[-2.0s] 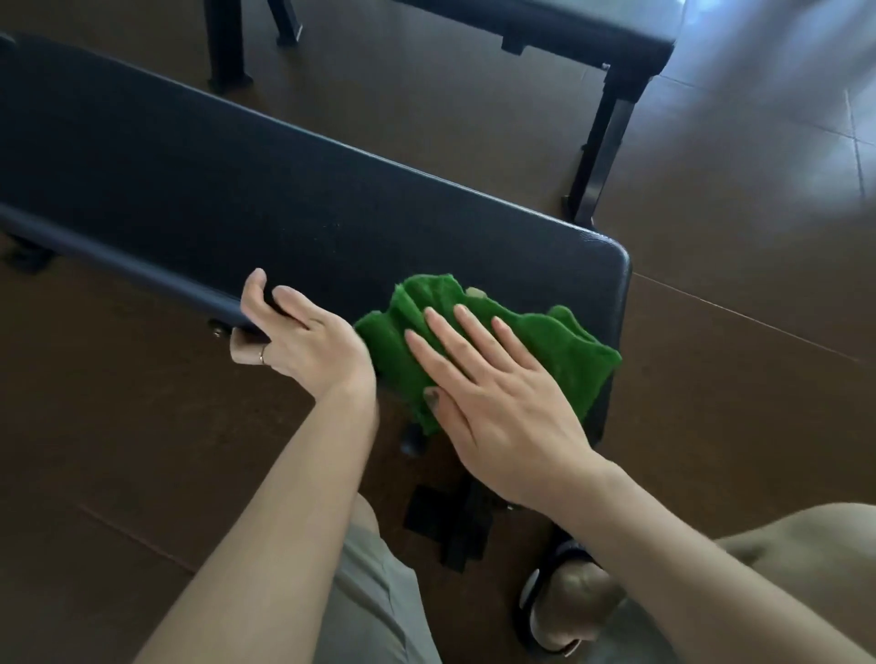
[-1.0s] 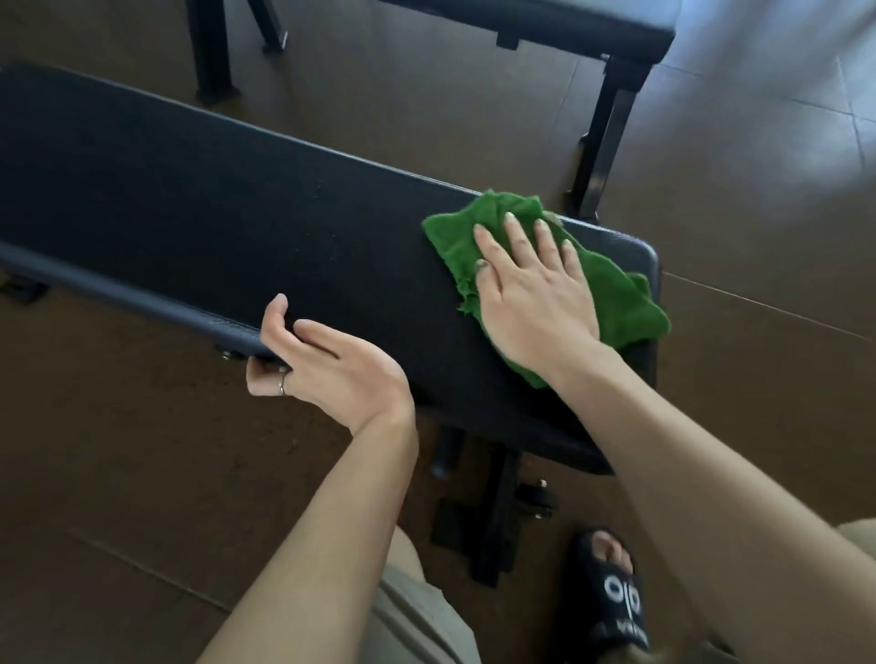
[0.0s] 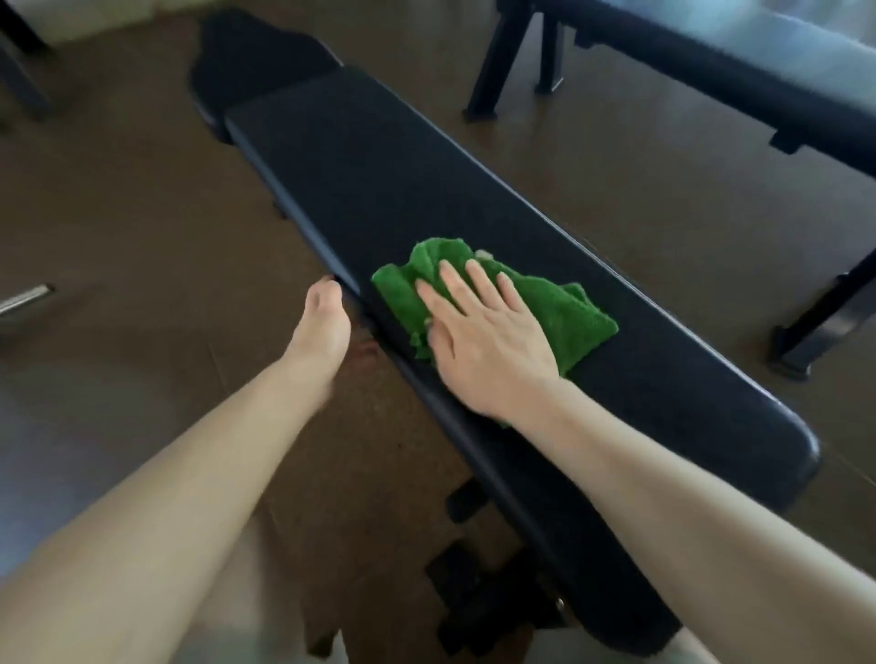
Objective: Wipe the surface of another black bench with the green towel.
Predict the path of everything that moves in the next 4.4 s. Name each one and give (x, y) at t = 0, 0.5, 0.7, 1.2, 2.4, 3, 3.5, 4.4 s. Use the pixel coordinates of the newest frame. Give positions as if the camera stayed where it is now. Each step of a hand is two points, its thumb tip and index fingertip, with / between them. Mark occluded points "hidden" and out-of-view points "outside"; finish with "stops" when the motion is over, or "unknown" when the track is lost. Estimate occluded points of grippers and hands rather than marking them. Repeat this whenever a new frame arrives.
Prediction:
green towel: (482, 312) (411, 244) (432, 300) (383, 237) (507, 224) (551, 264) (390, 247) (367, 183)
left hand: (339, 275)/(336, 269) (302, 249)/(336, 265) (293, 227)/(344, 233) (307, 237)/(338, 239) (316, 245)/(313, 252) (317, 244)/(318, 252) (270, 199)/(274, 205) (267, 166)/(262, 176)
right hand: (432, 316)/(423, 273) (368, 243)/(358, 212) (382, 318)/(364, 283) (333, 245)/(322, 212) (474, 198)/(476, 171) (513, 238)/(518, 204) (348, 243)/(359, 207) (327, 175)/(339, 149)

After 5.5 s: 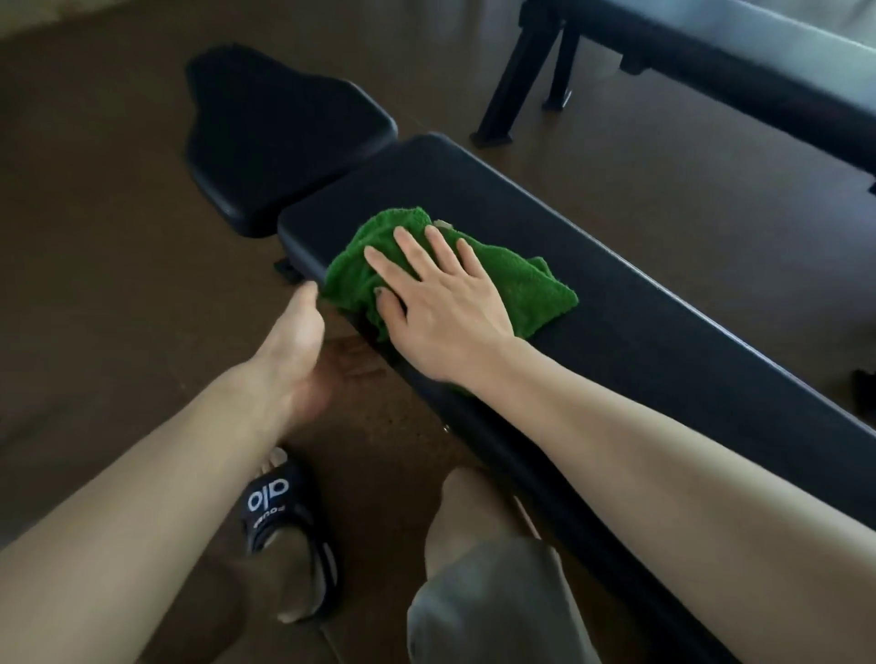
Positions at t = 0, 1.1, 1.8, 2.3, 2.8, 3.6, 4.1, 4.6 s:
green towel: (441, 281) (453, 316) (670, 350) (601, 276) (448, 177) (426, 180) (526, 286) (442, 320)
left hand: (317, 286)/(371, 303) (277, 249)/(303, 268) (332, 266)/(307, 278) (333, 261)/(310, 275) (299, 215)/(306, 263) (275, 213)/(315, 224) (276, 222)/(323, 234) (273, 207)/(325, 243)
right hand: (382, 289)/(374, 244) (394, 324)/(380, 279) (615, 313)/(638, 274) (561, 260)/(563, 223) (387, 148)/(404, 131) (372, 153)/(371, 142) (465, 279)/(483, 237) (390, 360)/(365, 305)

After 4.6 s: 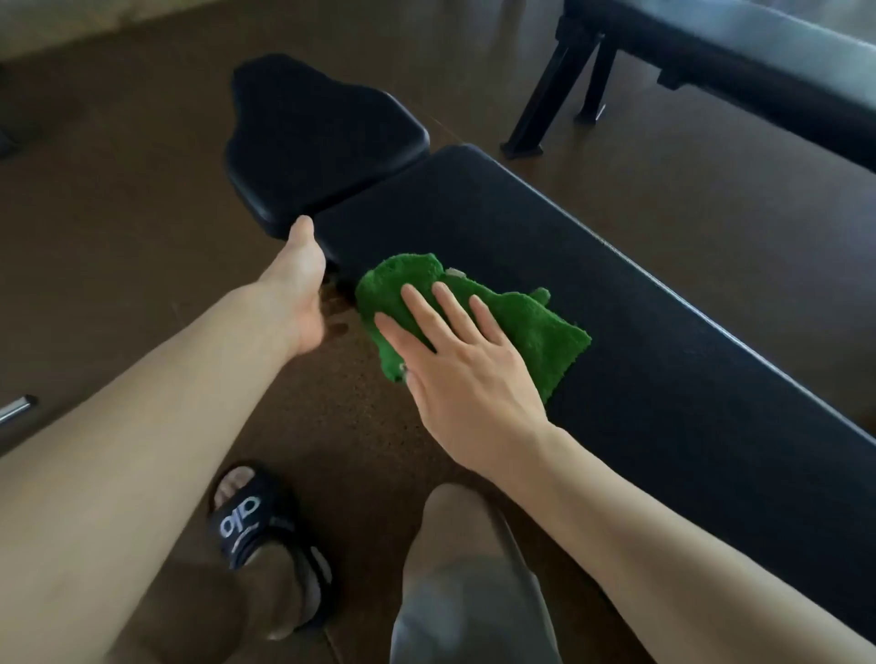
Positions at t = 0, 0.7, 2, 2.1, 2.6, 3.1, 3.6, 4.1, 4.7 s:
green towel: (465, 331) (434, 221) (300, 102) (304, 94) (299, 115) (296, 118) (399, 128) (405, 156) (383, 132)
left hand: (305, 213)/(353, 249) (268, 126)/(276, 149) (211, 76)/(215, 88) (228, 66)/(228, 81) (216, 78)/(225, 85) (223, 79)/(222, 83) (231, 88)/(224, 85) (231, 91)/(227, 89) (230, 93)/(229, 92)
right hand: (411, 369)/(389, 313) (385, 193)/(393, 168) (262, 102)/(264, 76) (268, 92)/(268, 64) (270, 131)/(267, 106) (260, 130)/(266, 107) (374, 106)/(397, 91) (404, 129)/(439, 134) (356, 111)/(385, 97)

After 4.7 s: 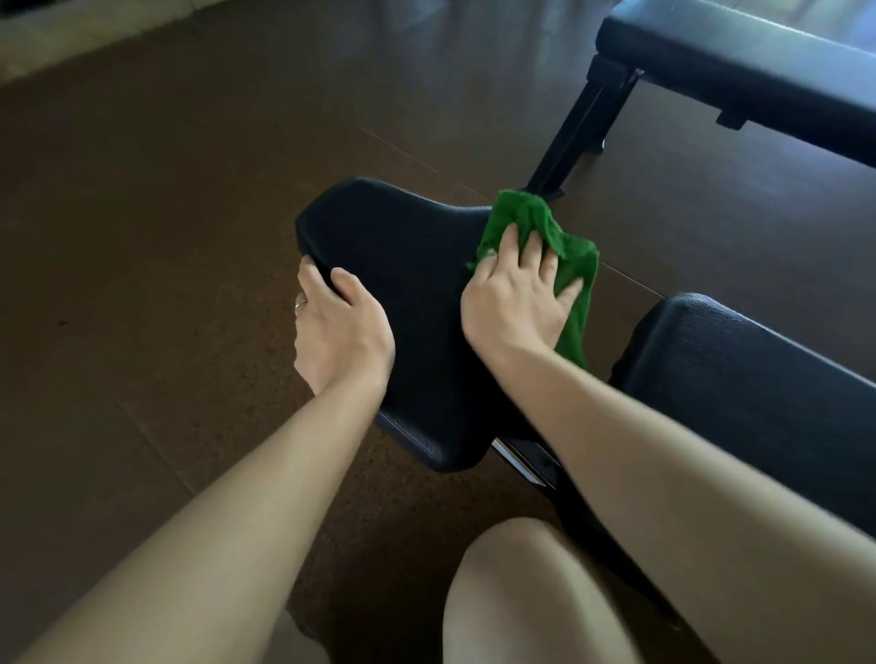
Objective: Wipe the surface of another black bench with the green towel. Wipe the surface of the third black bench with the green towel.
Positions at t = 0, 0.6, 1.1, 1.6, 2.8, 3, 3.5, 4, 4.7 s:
green towel: (537, 274) (454, 272) (367, 201) (503, 265) (477, 294) (538, 246) (508, 373) (570, 266) (336, 261)
left hand: (327, 267)/(306, 253) (320, 270)/(305, 253) (309, 273)/(316, 275) (308, 268)/(320, 278) (309, 239)/(312, 246) (326, 260)/(295, 249) (325, 256)/(294, 245) (326, 256)/(297, 244) (281, 166)/(274, 211)
right hand: (502, 254)/(523, 222) (408, 300)/(394, 254) (310, 214)/(292, 205) (454, 277)/(474, 235) (441, 320)/(438, 265) (501, 232)/(514, 197) (519, 352)/(551, 348) (569, 243)/(570, 244) (364, 192)/(334, 212)

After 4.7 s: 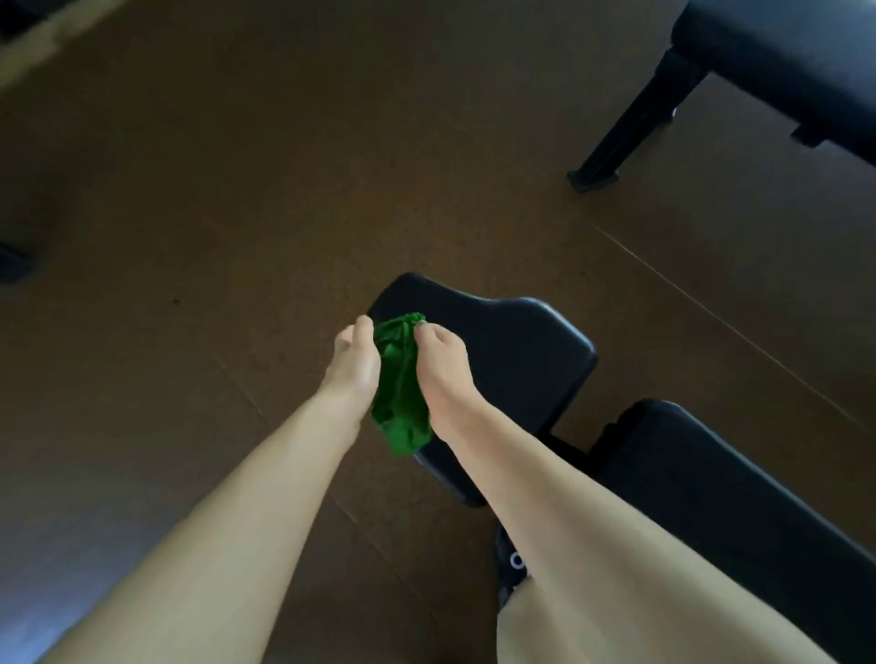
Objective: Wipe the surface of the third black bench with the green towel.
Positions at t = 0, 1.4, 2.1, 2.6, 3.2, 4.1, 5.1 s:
green towel: (400, 381) outside outside outside (829, 6) outside outside
left hand: (363, 316)/(354, 322) outside outside outside (814, 17)/(817, 24) outside outside
right hand: (420, 328)/(399, 347) outside outside outside outside outside (874, 32)/outside

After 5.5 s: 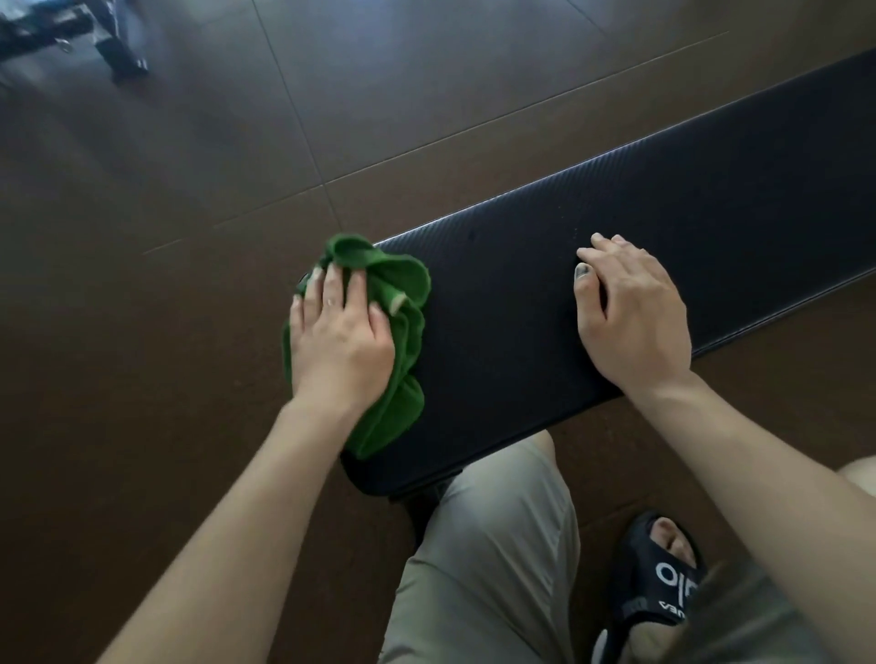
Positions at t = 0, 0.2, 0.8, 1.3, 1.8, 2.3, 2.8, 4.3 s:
green towel: (359, 340) (357, 304) (472, 274) (523, 278) (527, 263) (392, 400) (460, 410) (685, 291)
left hand: (370, 303)/(351, 263) (377, 262)/(347, 240) (524, 257)/(502, 213) (574, 256)/(564, 209) (565, 225)/(537, 187) (385, 361)/(337, 343) (464, 393)/(403, 377) (740, 268)/(691, 226)
right hand: (589, 266)/(590, 251) (589, 266)/(589, 250) (633, 292)/(638, 247) (641, 239)/(631, 218) (610, 185)/(591, 159) (609, 187)/(591, 162) (610, 186)/(591, 161) (722, 160)/(697, 137)

